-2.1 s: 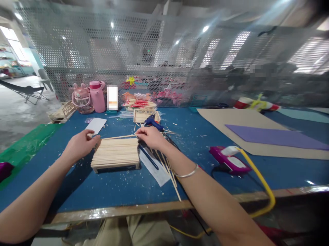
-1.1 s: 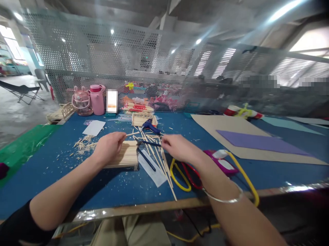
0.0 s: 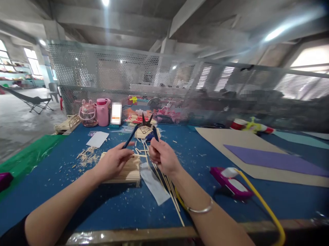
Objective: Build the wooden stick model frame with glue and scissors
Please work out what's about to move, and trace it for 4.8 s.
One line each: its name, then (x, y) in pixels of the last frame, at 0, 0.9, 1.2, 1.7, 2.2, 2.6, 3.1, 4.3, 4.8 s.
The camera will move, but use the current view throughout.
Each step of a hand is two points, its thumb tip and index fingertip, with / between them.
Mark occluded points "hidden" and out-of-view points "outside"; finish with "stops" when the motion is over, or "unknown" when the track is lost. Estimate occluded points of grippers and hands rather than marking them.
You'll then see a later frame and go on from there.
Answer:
thin wooden stick: (136, 154) (124, 138) (122, 136) (125, 139) (126, 141) (124, 139) (124, 139) (111, 153) (128, 147)
blue-handled cutting pliers: (144, 129) (156, 133) (137, 146) (135, 148) (134, 149) (131, 147) (131, 147) (145, 154) hidden
left hand: (129, 154)/(134, 157) (121, 143)/(125, 145) (119, 140)/(122, 144) (122, 144)/(124, 152) (122, 146)/(124, 155) (121, 144)/(121, 154) (121, 144)/(122, 152) (124, 153)/(132, 148) (114, 141)/(114, 133)
right hand: (152, 138)/(156, 151) (155, 153)/(149, 133) (147, 162)/(135, 144) (147, 162)/(135, 143) (142, 164)/(133, 145) (139, 162)/(134, 141) (139, 161)/(134, 141) (144, 153)/(142, 147) (139, 150)/(141, 153)

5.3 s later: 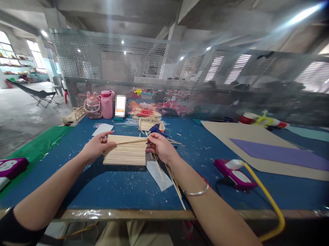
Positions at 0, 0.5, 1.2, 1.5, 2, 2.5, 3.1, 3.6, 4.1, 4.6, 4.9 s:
left hand: (119, 143)/(115, 134) (115, 137)/(115, 136) (114, 136)/(114, 137) (113, 137)/(114, 138) (113, 136)/(113, 135) (112, 135)/(113, 135) (114, 136)/(112, 135) (114, 136)/(112, 135) (109, 134)/(113, 134) (113, 136)/(114, 134) (113, 136)/(113, 135)

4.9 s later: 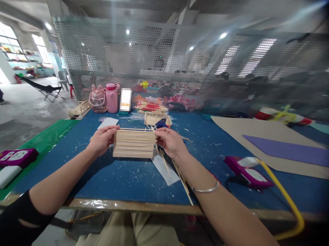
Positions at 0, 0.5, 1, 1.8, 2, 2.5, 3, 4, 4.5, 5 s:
wooden stick model frame: (134, 143) (132, 146) (130, 154) (133, 157) (133, 157) (133, 157) (133, 155) (127, 134) stops
thin wooden stick: (136, 131) (134, 132) (133, 142) (140, 142) (137, 136) (118, 141) (117, 138) (105, 127) stops
blue hot glue gun: (161, 124) (161, 124) (161, 124) (161, 124) (162, 123) (169, 119) (179, 110) (170, 129) (171, 132) (174, 131)
left hand: (119, 129)/(118, 128) (115, 129)/(116, 129) (118, 139)/(119, 138) (131, 139)/(132, 143) (129, 134)/(131, 138) (122, 144)/(111, 150) (124, 144)/(118, 152) (116, 132)/(115, 134) stops
right hand: (154, 132)/(157, 132) (157, 131)/(155, 130) (150, 143)/(152, 142) (155, 135)/(158, 136) (164, 132)/(163, 128) (168, 125)/(167, 126) (170, 117)/(175, 115) (172, 136)/(165, 142) (173, 138)/(170, 146) (175, 137)/(173, 145)

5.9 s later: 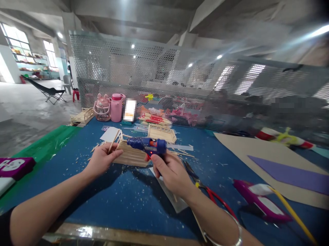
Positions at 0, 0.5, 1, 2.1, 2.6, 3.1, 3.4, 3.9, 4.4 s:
wooden stick model frame: (132, 154) (132, 153) (135, 152) (138, 171) (136, 171) (143, 157) stops
thin wooden stick: (113, 142) (113, 142) (111, 139) (145, 150) (170, 146) (154, 145) (149, 146) (147, 148) (147, 145)
blue hot glue gun: (150, 146) (162, 143) (171, 140) stops
left hand: (123, 150)/(123, 149) (123, 151)/(123, 149) (123, 148)/(122, 147) (133, 151)/(136, 150) (127, 155)/(116, 166) (130, 150)/(129, 148) (130, 150)/(129, 147) (129, 151)/(129, 148) (128, 150)/(128, 145)

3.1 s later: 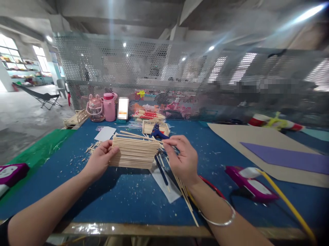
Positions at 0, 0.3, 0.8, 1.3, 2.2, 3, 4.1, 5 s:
thin wooden stick: (144, 139) (138, 141) (137, 142) (137, 139) hidden hidden hidden hidden
left hand: (120, 146)/(121, 144) (120, 146)/(120, 143) (120, 147)/(120, 144) (118, 146)/(119, 142) (120, 152)/(125, 149) (118, 149)/(121, 142) (110, 139)/(114, 139) (99, 130)/(99, 132)
right hand: (166, 143)/(162, 142) (161, 147)/(156, 145) (158, 147)/(154, 146) (164, 146)/(161, 135) (142, 159)/(144, 155) (140, 159)/(143, 154) (147, 151)/(144, 144) (151, 147)/(146, 137)

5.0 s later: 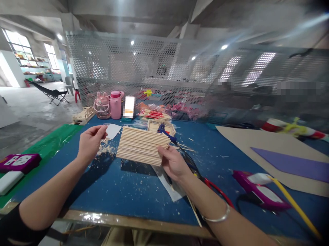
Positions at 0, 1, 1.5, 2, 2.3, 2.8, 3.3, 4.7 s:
wooden stick model frame: (142, 146) (140, 156) (132, 154) (135, 152) (134, 153) (135, 153) (134, 152) (137, 146)
left hand: (107, 127)/(107, 129) (137, 153)/(143, 140) (105, 133)/(106, 134) (112, 146)/(114, 144) (114, 147)/(115, 145) (114, 147)/(115, 145) (115, 147)/(115, 144) (127, 134)/(129, 136)
right hand: (158, 146)/(153, 136) (146, 155)/(145, 147) (145, 161)/(146, 151) (147, 154)/(146, 149) (147, 154)/(147, 149) (147, 154)/(146, 149) (147, 154)/(146, 148) (182, 158)/(190, 167)

